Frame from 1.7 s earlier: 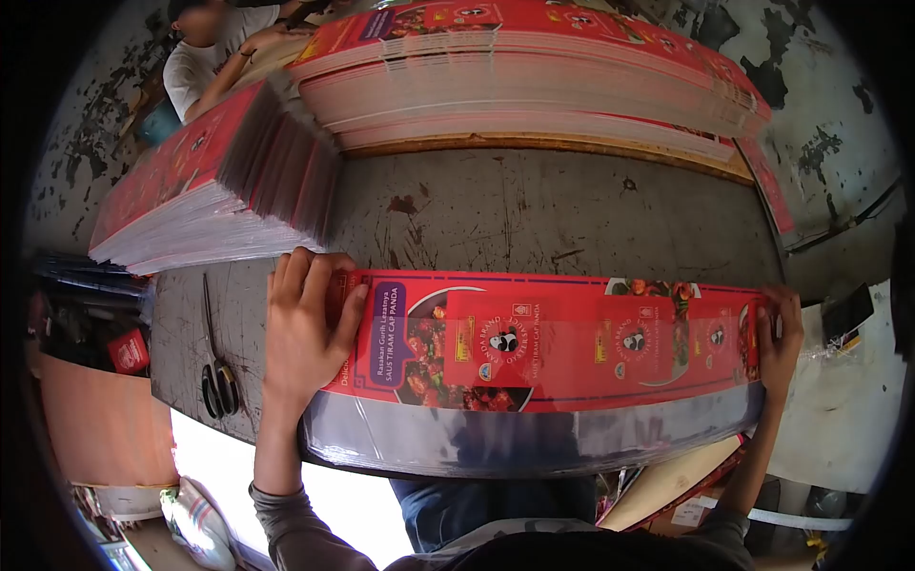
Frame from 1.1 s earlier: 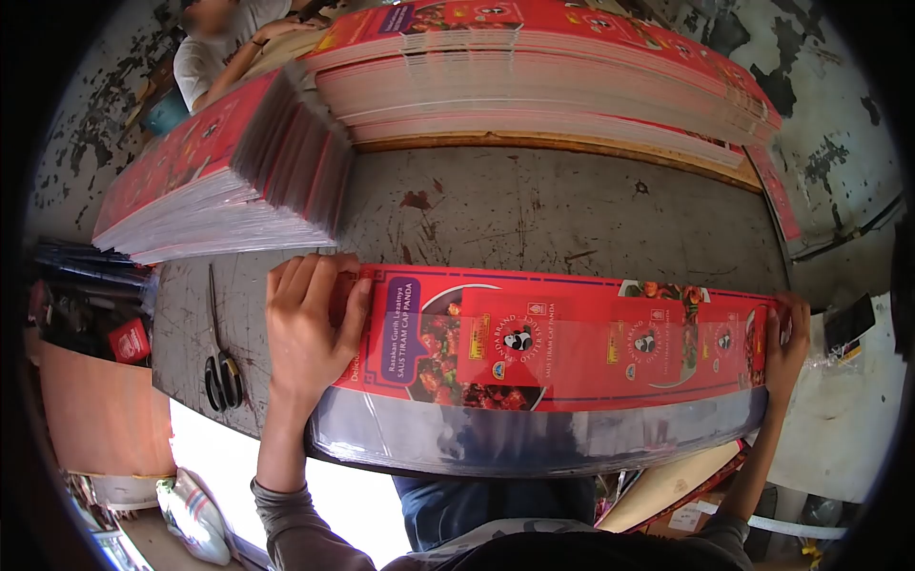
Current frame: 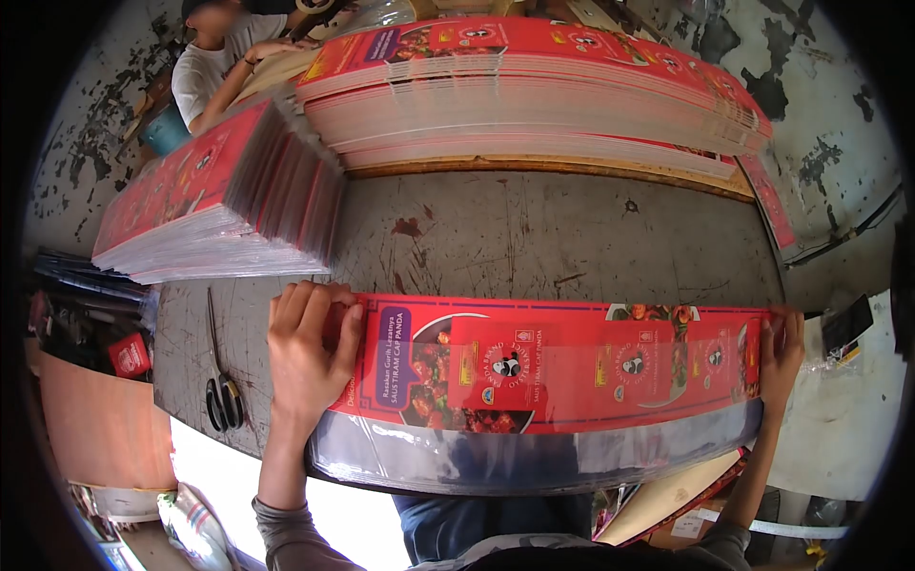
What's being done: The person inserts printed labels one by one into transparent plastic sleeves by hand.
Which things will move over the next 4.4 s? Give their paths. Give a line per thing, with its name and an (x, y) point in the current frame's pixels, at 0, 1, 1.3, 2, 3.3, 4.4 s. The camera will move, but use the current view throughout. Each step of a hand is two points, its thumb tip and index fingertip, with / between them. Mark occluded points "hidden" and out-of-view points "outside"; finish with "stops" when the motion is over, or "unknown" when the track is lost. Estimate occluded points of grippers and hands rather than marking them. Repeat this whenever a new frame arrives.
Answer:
red printed label: (563, 368) (559, 366) (559, 367) (560, 368) (560, 389) (561, 400)
left hand: (351, 308)/(344, 301) (351, 305)/(340, 309) (354, 305)/(341, 313) (345, 310)/(338, 306) (335, 302)/(333, 309) (331, 300)/(325, 310)
right hand: (771, 320)/(775, 307) (770, 320)/(774, 310) (769, 321)/(772, 311) (765, 326)/(771, 309) (769, 320)/(775, 318) (771, 319)/(778, 327)

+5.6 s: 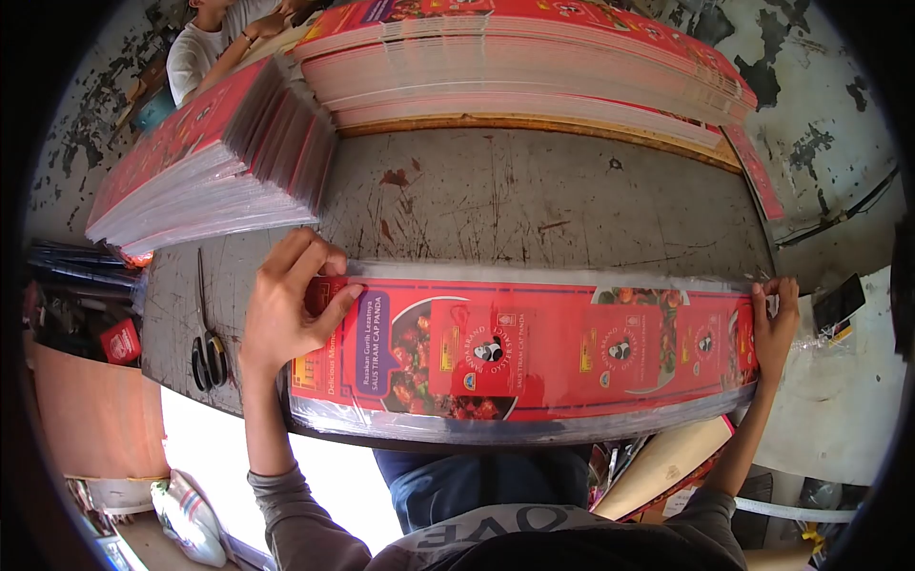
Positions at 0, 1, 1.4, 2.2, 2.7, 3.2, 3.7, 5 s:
red printed label: (548, 351) (547, 353) (547, 363) (543, 346) (562, 349) (541, 348) (541, 350) (566, 395)
transparent plastic sleeve: (545, 354) (545, 353) (544, 352) (543, 340) (563, 342) (542, 341) (541, 343) (568, 385)
left hand: (351, 289)/(336, 271) (356, 286)/(336, 280) (351, 276)/(338, 277) (348, 262)/(334, 264) (327, 247)/(319, 255) (326, 252)/(320, 256) (326, 256)/(316, 260) (178, 410)/(174, 365)
right hand: (761, 285)/(769, 293) (757, 289)/(767, 294) (754, 285)/(767, 296) (673, 342)/(708, 283) (562, 428)/(591, 333) (761, 321)/(771, 291) (758, 313)/(767, 294) (859, 339)/(859, 342)

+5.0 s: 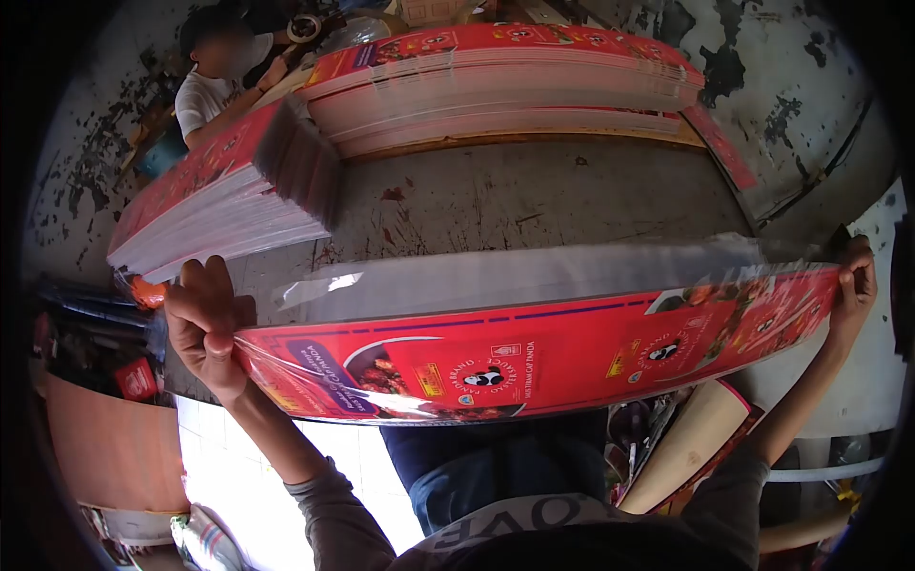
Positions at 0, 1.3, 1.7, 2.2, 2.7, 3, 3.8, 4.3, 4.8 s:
red printed label: (558, 363) (522, 173) stops
transparent plastic sleeve: (558, 353) (522, 171) stops
red printed label: (500, 36) (476, 31) (495, 44) (529, 319) (528, 316) (535, 310) (540, 316) (535, 298) (463, 212)
left hand: (221, 342)/(216, 323) (423, 222)/(426, 186) (402, 193)/(392, 174) (372, 313)/(353, 267) (376, 324)/(356, 294) (364, 327)/(347, 297) (355, 330)/(336, 301) (326, 347)/(325, 337) (386, 318)/(365, 276)
right hand: (841, 268)/(844, 272) (561, 58)/(574, 36) (648, 103)/(610, 66) (647, 409)/(633, 342) (642, 309)/(657, 240) (653, 286)/(680, 224) (646, 294)/(679, 232) (649, 292)/(692, 246) (624, 165)/(665, 133)

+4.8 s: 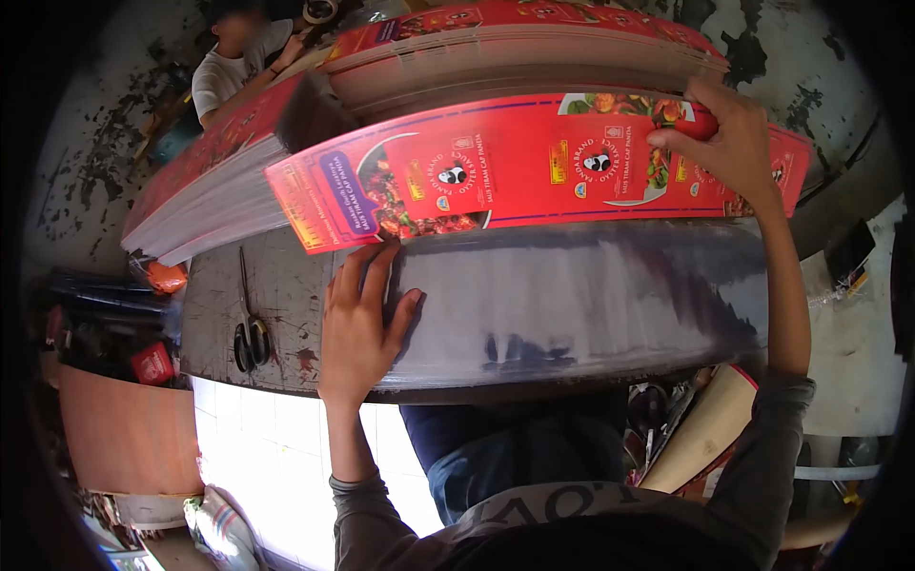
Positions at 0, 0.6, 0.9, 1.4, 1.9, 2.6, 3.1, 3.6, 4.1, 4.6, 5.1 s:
red printed label: (522, 160) (434, 155) (357, 165) (470, 188) (562, 184) (565, 199) (566, 199) (558, 244) (554, 246) (560, 256) (556, 282)
transparent plastic sleeve: (560, 303) (564, 302) (561, 307) (545, 305) (537, 300) (535, 308) (534, 308) (542, 290) (556, 310) (554, 322) (551, 317)
left hand: (414, 290)/(393, 246) (392, 296)/(397, 272) (373, 295)/(361, 281) (384, 280)/(354, 264) (340, 261)/(326, 247) (321, 262)/(314, 228) (325, 258)/(324, 235) (319, 246)/(301, 220) (368, 262)/(354, 216) (361, 250)/(350, 219) (350, 255)/(349, 230)
right hand: (658, 139)/(698, 110) (422, 128)/(476, 94) (341, 124)/(419, 115) (609, 165)/(647, 159) (677, 167)/(699, 163) (680, 183)/(685, 164) (668, 184)/(677, 173) (666, 212)/(675, 194) (741, 243)/(752, 196) (753, 229)/(760, 208) (754, 226)/(766, 232)

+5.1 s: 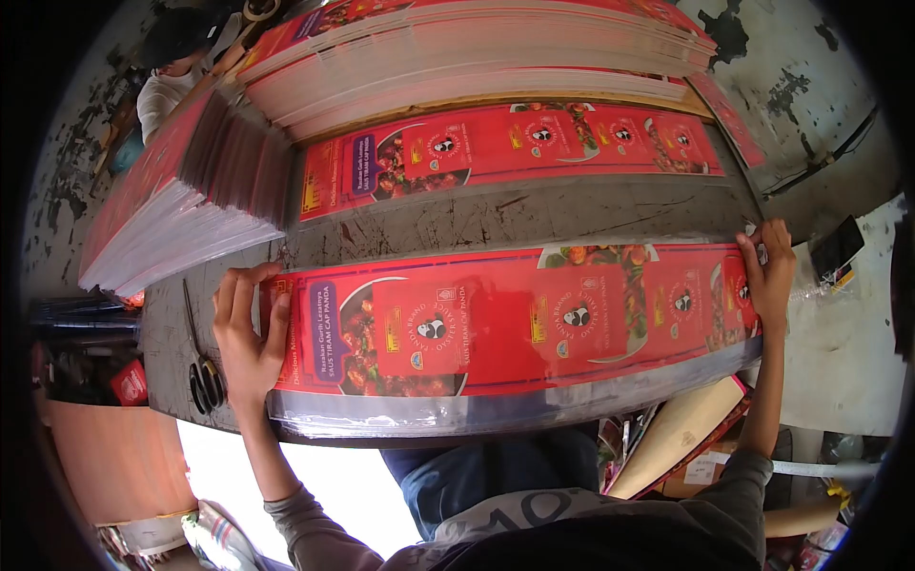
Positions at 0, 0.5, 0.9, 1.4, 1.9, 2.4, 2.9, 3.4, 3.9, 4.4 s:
red printed label: (505, 323) (501, 322) (504, 327) (506, 335) (504, 336) stops
left hand: (277, 299)/(272, 271) (281, 303)/(275, 271) (288, 300)/(279, 270) (291, 302)/(275, 287) (290, 295)/(276, 292) (286, 284)/(278, 287) (294, 303)/(274, 298) (284, 293)/(272, 294) (250, 351)/(254, 330) (352, 224)/(345, 180)
right hand: (742, 235)/(755, 242) (737, 247)/(750, 244) (737, 242)/(754, 245) (740, 242)/(756, 247) (737, 249)/(755, 253) (736, 244)/(756, 249) (738, 244)/(756, 250) (737, 242)/(757, 250) (746, 241)/(756, 244) (699, 114)/(709, 119)

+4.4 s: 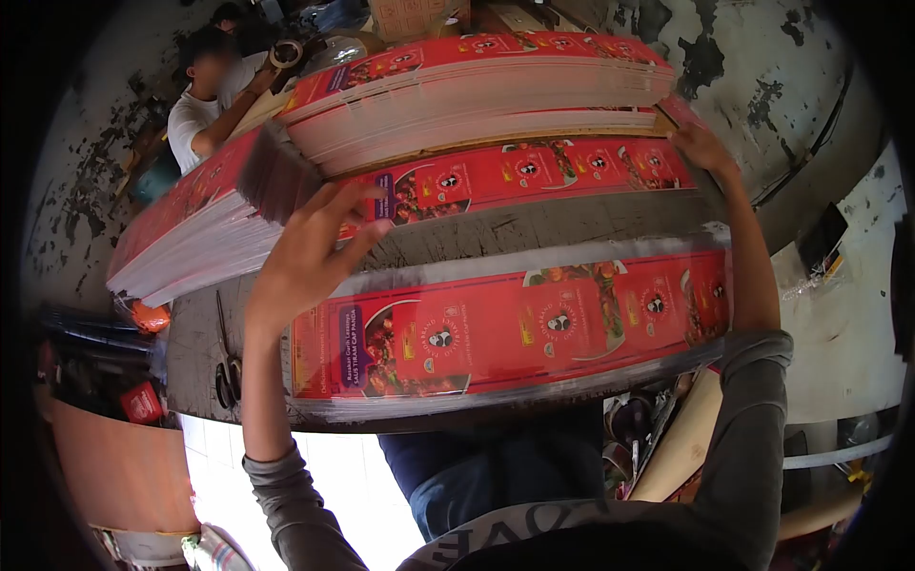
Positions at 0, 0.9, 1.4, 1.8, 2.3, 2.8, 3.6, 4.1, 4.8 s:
left hand: (383, 224)/(377, 197) (427, 194)/(408, 163) (415, 164)/(403, 158) (410, 156)/(401, 152) (406, 154)/(394, 152) (397, 170)/(392, 152) (418, 190)/(406, 163) (412, 138)/(407, 125) (311, 361)/(289, 338)
right hand: (667, 136)/(679, 140) (626, 167)/(618, 141) (622, 151)/(629, 149) (616, 140)/(625, 141) (610, 130)/(621, 131) (609, 133)/(616, 131) (627, 112)/(641, 119) (661, 113)/(671, 130) unknown

